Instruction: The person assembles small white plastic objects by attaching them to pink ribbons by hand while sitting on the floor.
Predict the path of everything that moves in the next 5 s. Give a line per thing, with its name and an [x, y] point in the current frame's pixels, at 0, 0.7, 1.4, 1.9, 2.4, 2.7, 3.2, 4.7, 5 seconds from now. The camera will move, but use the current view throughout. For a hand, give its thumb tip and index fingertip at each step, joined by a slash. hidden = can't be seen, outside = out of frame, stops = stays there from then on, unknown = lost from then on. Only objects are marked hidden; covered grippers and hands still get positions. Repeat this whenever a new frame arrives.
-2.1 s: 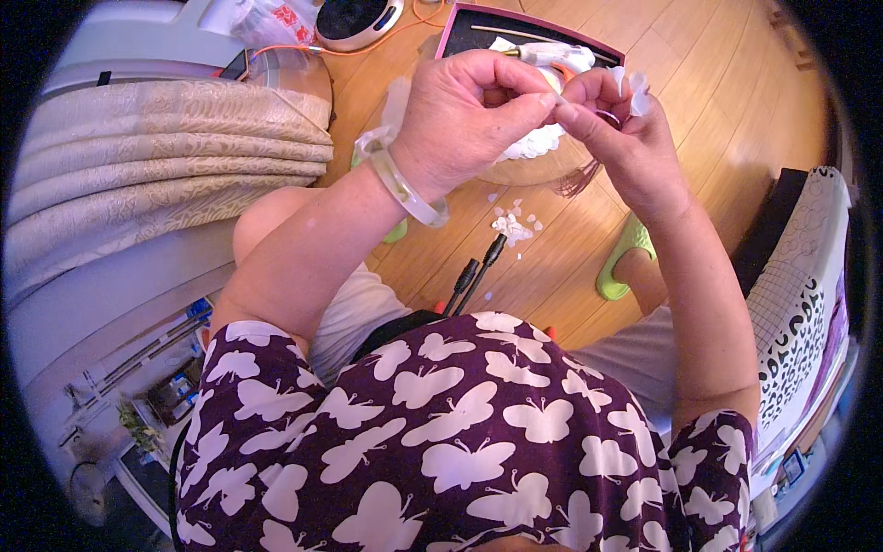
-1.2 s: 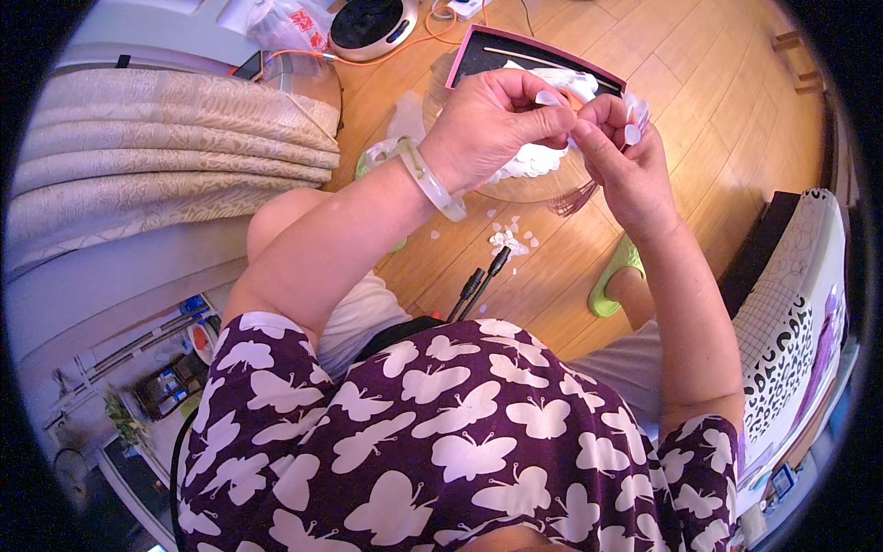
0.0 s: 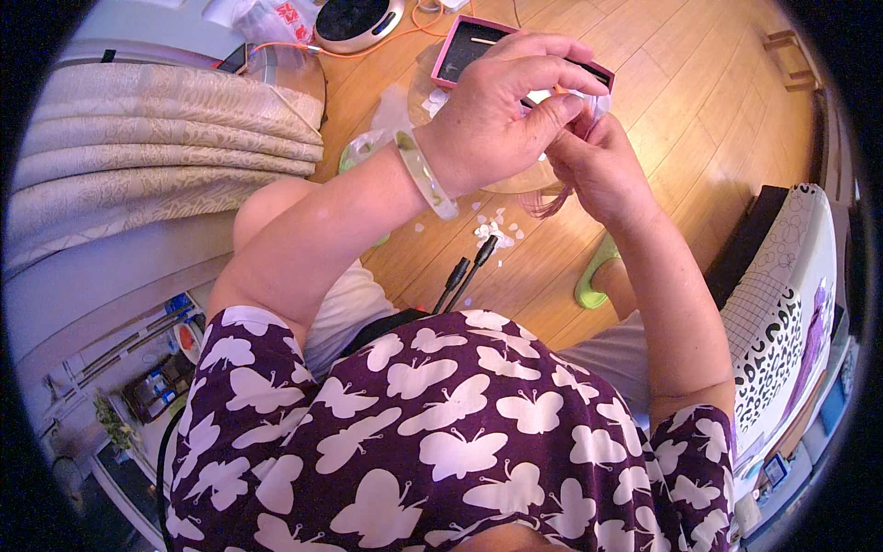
bunch of pink stems with white petals: [585, 130] [582, 122] [581, 130] [581, 127] [605, 118] [597, 116] [627, 122] [615, 119] [596, 105]
left hand: [572, 100]/[592, 92] [567, 110]/[583, 71] [570, 115]/[581, 109] [577, 104]/[573, 106] [561, 97]/[561, 88] [555, 87]/[548, 84] [521, 91]/[517, 88] [529, 104]/[522, 101] [517, 105]/[516, 104]
right hand: [542, 120]/[539, 124] [536, 120]/[534, 108] [536, 133]/[534, 122] [533, 121]/[534, 112] [552, 122]/[554, 98] [547, 113]/[553, 102] [594, 96]/[592, 105] [580, 97]/[581, 112] [564, 85]/[557, 94]

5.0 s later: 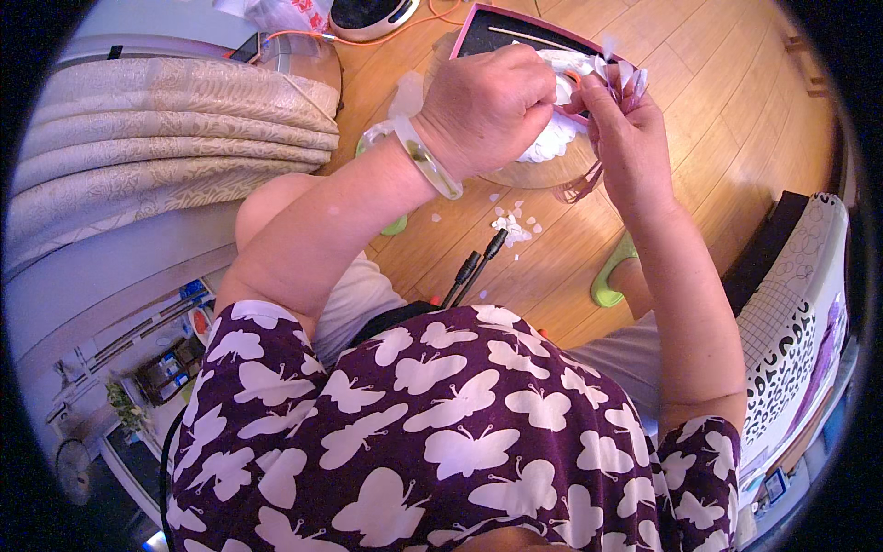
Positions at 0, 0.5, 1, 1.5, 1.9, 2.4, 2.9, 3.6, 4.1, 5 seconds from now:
bunch of pink stems with white petals: [622, 102] [627, 101] [619, 89] [636, 88] [626, 84] [627, 81] stops
left hand: [538, 99]/[537, 97] [551, 86]/[550, 75] [572, 85]/[568, 94] [577, 120]/[568, 120] [594, 135]/[586, 134] [609, 141]/[603, 141] [612, 143]/[605, 143] [613, 143]/[607, 143] [613, 143]/[608, 143] [567, 114]/[563, 110]
right hand: [589, 79]/[581, 88] [581, 79]/[581, 85] [574, 74]/[576, 82] [607, 71]/[609, 79] [600, 71]/[603, 78] stops

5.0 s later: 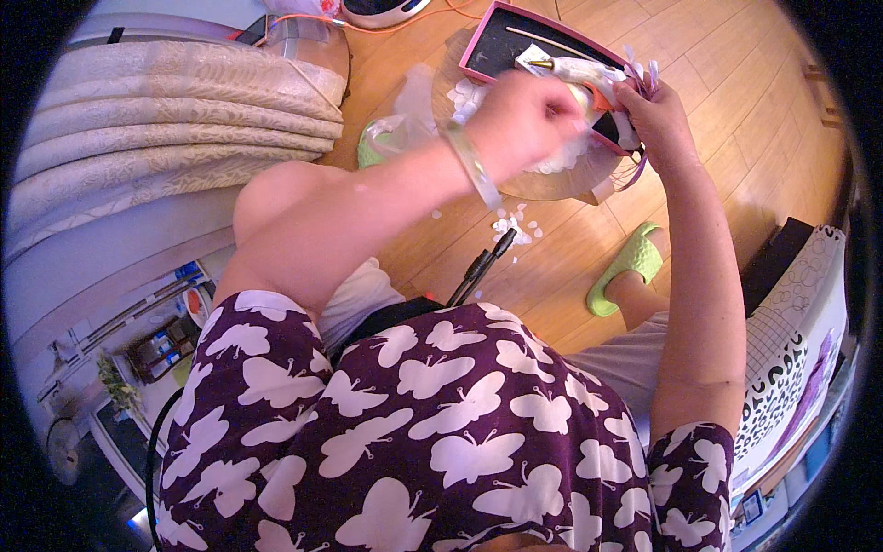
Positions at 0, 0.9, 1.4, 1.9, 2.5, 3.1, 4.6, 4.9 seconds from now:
bunch of pink stems with white petals: [644, 91] [643, 91] [643, 92] [642, 91] [641, 91] [644, 92] [650, 92] [658, 104]
small white petal: [584, 127] [522, 66] [523, 63] [520, 63] [523, 58] [527, 68] [547, 68] [559, 74]
left hand: [580, 127]/[575, 121] [518, 61]/[514, 61] [520, 59]/[518, 59] [513, 62]/[511, 61] [520, 54]/[518, 54] [524, 63]/[518, 63] [543, 65]/[538, 59] [551, 72]/[552, 64]

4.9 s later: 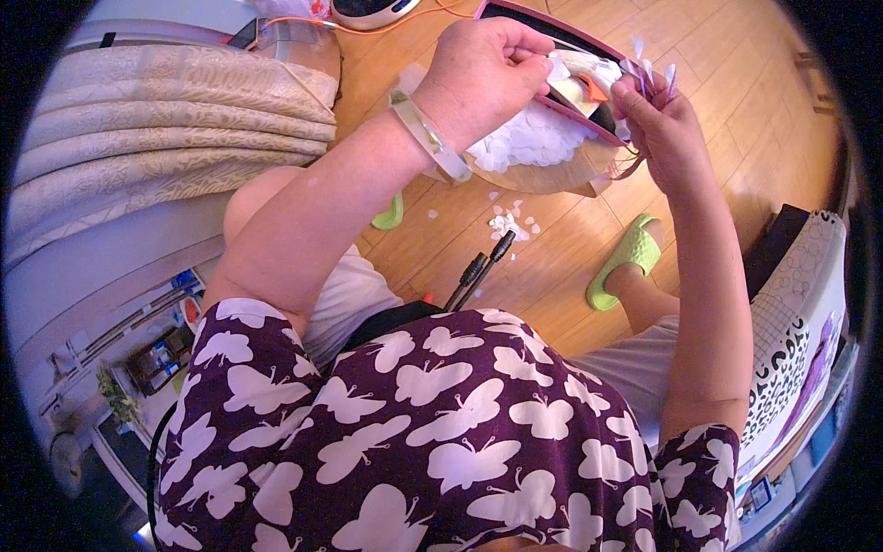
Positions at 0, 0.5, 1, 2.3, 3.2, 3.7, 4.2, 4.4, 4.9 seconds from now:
bunch of pink stems with white petals: [654, 94] [652, 115] [649, 114] [654, 109] stops
small white petal: [556, 66] [579, 91] [581, 100] [586, 107] [595, 105] [593, 101] [589, 100] [591, 100] [596, 99]
left hand: [548, 64]/[548, 56] [574, 86]/[572, 79] [582, 93]/[576, 87] [571, 111]/[584, 95] [582, 108]/[580, 107] [581, 99]/[580, 99] [579, 96]/[576, 92] [581, 97]/[580, 93] [588, 97]/[591, 91]
right hand: [618, 84]/[616, 90] [607, 101]/[604, 107] [600, 108]/[598, 110] [608, 106]/[609, 117] [608, 107]/[603, 112] [607, 103]/[599, 112] [598, 103]/[594, 108] [596, 103]/[592, 110] [606, 96]/[605, 108]

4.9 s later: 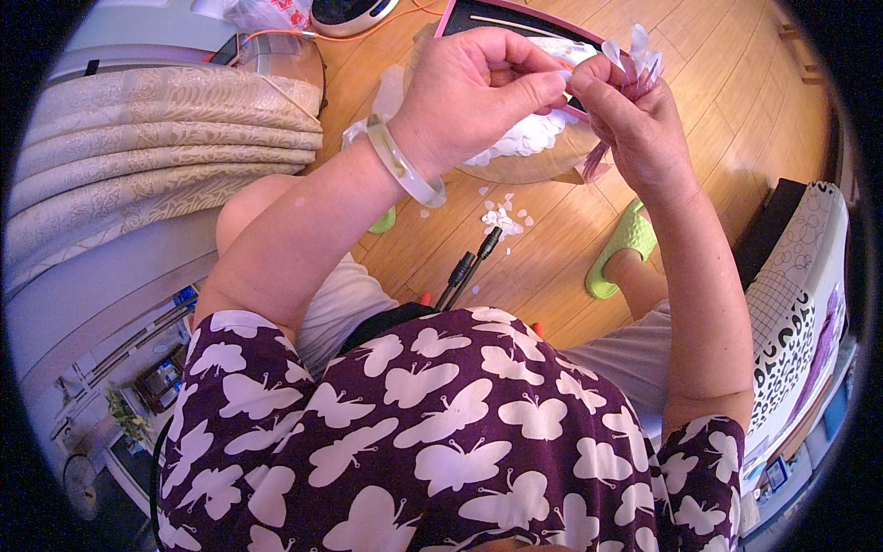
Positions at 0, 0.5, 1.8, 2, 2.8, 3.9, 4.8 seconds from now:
bunch of pink stems with white petals: [633, 86] [629, 87] [628, 93] [623, 100] [623, 114] [606, 105] [628, 100]
small white petal: [566, 80] [562, 81] [551, 64] [550, 69] [581, 70] hidden hidden
left hand: [555, 78]/[559, 72] [556, 72]/[558, 75] [565, 81]/[566, 77] [568, 84]/[567, 86] [567, 62]/[573, 36] [610, 70]/[599, 61] [570, 57]/[566, 52]
right hand: [575, 76]/[576, 88] [574, 76]/[576, 90] [572, 86]/[573, 81] [574, 88]/[573, 89] [576, 102]/[570, 107] [552, 92]/[561, 111] [579, 80]/[579, 76]

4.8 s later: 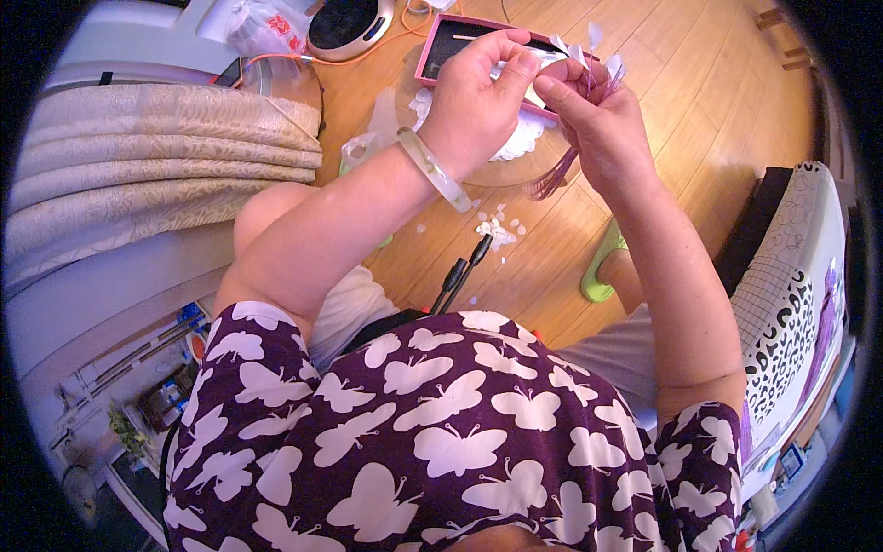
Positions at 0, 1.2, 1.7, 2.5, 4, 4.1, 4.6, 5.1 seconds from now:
bunch of pink stems with white petals: [590, 94] [620, 100] [621, 100] [597, 78] stops
small white petal: hidden hidden hidden [541, 99] [589, 132] [589, 132] [592, 132] [596, 140]
left hand: [536, 63]/[534, 59] [483, 142]/[481, 125] [482, 139]/[482, 124] [536, 99]/[528, 98] [584, 139]/[582, 142] [585, 140]/[582, 142] [589, 143]/[585, 143] [591, 146]/[587, 144]
right hand: [544, 81]/[545, 79] [582, 74]/[577, 78] [581, 76]/[575, 81] [569, 68]/[571, 81] stops

